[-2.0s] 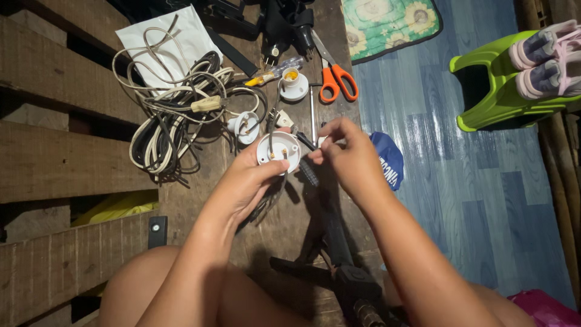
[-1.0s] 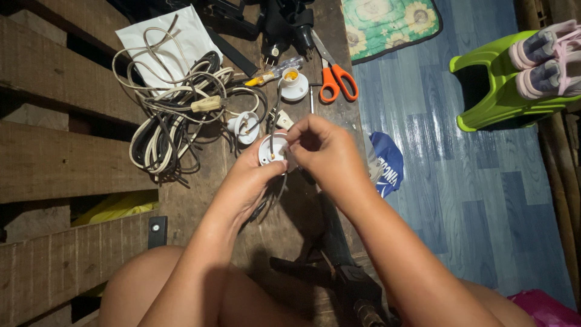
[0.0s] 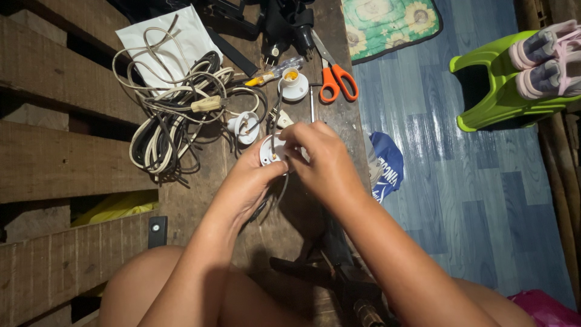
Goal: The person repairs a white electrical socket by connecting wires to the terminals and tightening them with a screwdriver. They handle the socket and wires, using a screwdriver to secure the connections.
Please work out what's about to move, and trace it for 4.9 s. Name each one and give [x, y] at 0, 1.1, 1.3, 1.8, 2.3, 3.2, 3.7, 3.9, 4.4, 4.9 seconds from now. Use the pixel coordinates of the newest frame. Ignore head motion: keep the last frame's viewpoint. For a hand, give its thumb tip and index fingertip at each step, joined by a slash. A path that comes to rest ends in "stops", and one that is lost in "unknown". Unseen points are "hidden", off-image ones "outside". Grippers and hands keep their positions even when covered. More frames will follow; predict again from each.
white round lamp socket with short wires: [273, 153] [272, 151] [271, 152] [280, 154] [281, 154] [302, 159] [291, 152] [265, 144] [221, 126] [225, 129]
left hand: [286, 165]/[292, 138] [286, 166]/[291, 134] [286, 168]/[292, 134] [289, 167]/[294, 137] [288, 166]/[294, 142] [292, 172]/[315, 138] [280, 165]/[304, 131] [268, 151]/[270, 116] [232, 135]/[226, 117] [236, 136]/[232, 121]
right hand: [288, 154]/[287, 139] [292, 158]/[284, 145] [290, 156]/[282, 141] [292, 143]/[298, 135] [305, 135]/[307, 130] [310, 132]/[299, 140] [308, 134]/[294, 147] [305, 138]/[294, 148] [287, 166]/[283, 161] [277, 168]/[275, 164]

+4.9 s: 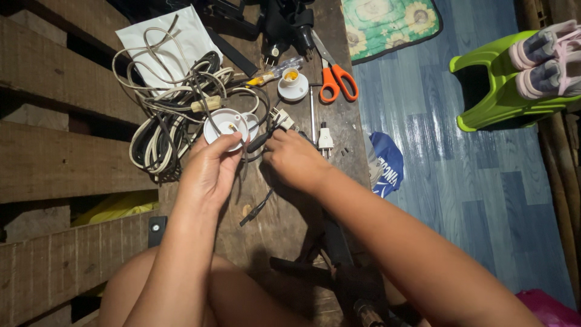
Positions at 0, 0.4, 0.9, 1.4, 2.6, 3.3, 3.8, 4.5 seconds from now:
white round lamp socket with short wires: [225, 129] [230, 132] [238, 134] [243, 137] [271, 152] [271, 152] [269, 151] [236, 140]
left hand: [235, 136]/[232, 121] [241, 139]/[237, 121] [248, 142]/[244, 122] [254, 145]/[250, 125] [285, 163]/[285, 124] [287, 163]/[287, 124] [286, 161]/[286, 130] [252, 152]/[252, 125]
right hand: [277, 168]/[274, 164] [272, 163]/[272, 162] [271, 168]/[270, 166] [272, 162]/[271, 159] [288, 154]/[294, 143] [285, 157]/[288, 141] [282, 153]/[286, 142] [259, 145]/[256, 136]

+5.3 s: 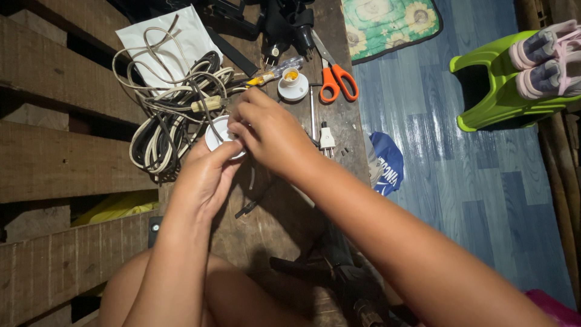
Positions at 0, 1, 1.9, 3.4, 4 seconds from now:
white round lamp socket with short wires: [221, 136] [225, 158] [235, 155] stops
left hand: [237, 144]/[237, 121] [238, 167]/[238, 144] [251, 164]/[252, 137] [250, 161]/[251, 134] [252, 160]/[252, 132]
right hand: [233, 129]/[238, 120] [244, 149]/[237, 140] [249, 153]/[249, 147] stops

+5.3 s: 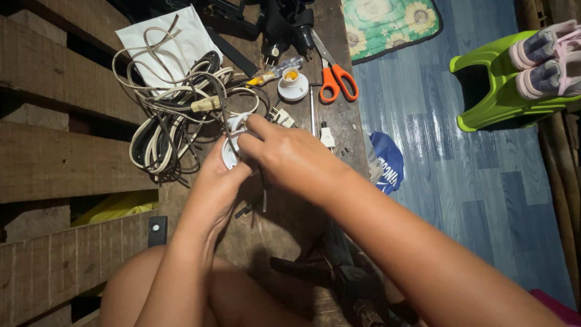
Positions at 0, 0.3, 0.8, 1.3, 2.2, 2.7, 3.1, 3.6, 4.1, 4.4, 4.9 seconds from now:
white round lamp socket with short wires: [231, 152] [231, 152] [230, 147] [234, 149] [227, 147] [233, 143] [189, 135] [233, 139] [222, 145] [225, 147] [226, 148]
left hand: [253, 163]/[252, 132] [250, 167]/[252, 130] [248, 159]/[248, 131] [251, 157]/[249, 129] [246, 159]/[247, 127] [246, 150]/[244, 127] [203, 137]/[195, 115] [237, 149]/[237, 124] [229, 152]/[238, 130] stops
right hand: [260, 161]/[248, 146] [256, 159]/[248, 146] [246, 151]/[248, 140] [247, 149]/[251, 137] [244, 152]/[243, 140] [251, 128]/[247, 121] [286, 137]/[285, 132] [262, 141]/[255, 150] [261, 121]/[250, 110] [255, 133]/[232, 116] [257, 138]/[225, 101]

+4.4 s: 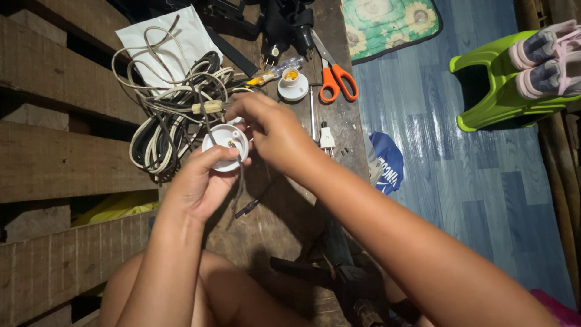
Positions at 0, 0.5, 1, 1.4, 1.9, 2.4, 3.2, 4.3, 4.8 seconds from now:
left hand: [233, 151]/[239, 129] [232, 151]/[238, 130] [234, 152]/[242, 126] [241, 147]/[243, 125] [244, 149]/[243, 127] [244, 155]/[243, 125] [247, 157]/[244, 124] [247, 153]/[245, 123] [247, 151]/[241, 123]
right hand: [255, 133]/[233, 116] [257, 137]/[226, 101] [253, 128]/[243, 116] [256, 124]/[264, 117] [255, 133]/[250, 128] [243, 136]/[241, 131] [241, 147]/[242, 136] [242, 146]/[242, 139] [249, 150]/[240, 135]

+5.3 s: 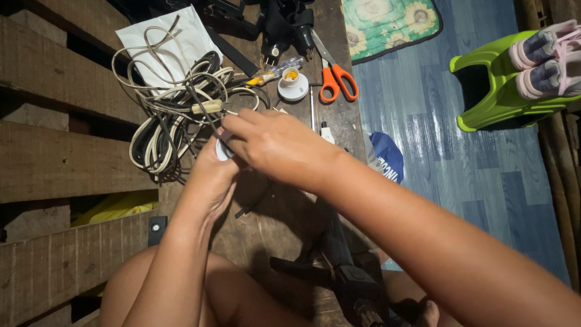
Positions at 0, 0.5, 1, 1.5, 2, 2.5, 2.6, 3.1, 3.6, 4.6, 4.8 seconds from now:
white round lamp socket with short wires: [224, 148] [234, 147] [234, 147] [237, 148] [238, 149] [239, 149] [239, 149] [240, 147] [239, 145] [251, 161] [253, 161]
left hand: [252, 153]/[245, 127] [254, 154]/[251, 122] [254, 156]/[252, 123] [257, 158]/[257, 124] [259, 159]/[257, 125] [260, 159]/[256, 125] [259, 159]/[256, 125] [258, 158]/[255, 127] [261, 150]/[252, 123] [270, 149]/[269, 146] [271, 151]/[268, 146]
right hand: [247, 158]/[244, 146] [245, 138]/[246, 131] [246, 142]/[248, 133] [248, 145]/[254, 135] [252, 148]/[254, 136] [254, 146]/[257, 138] [255, 147]/[257, 139] [257, 149]/[255, 139] [249, 143]/[255, 140] [277, 146]/[281, 137] [275, 148]/[280, 142]

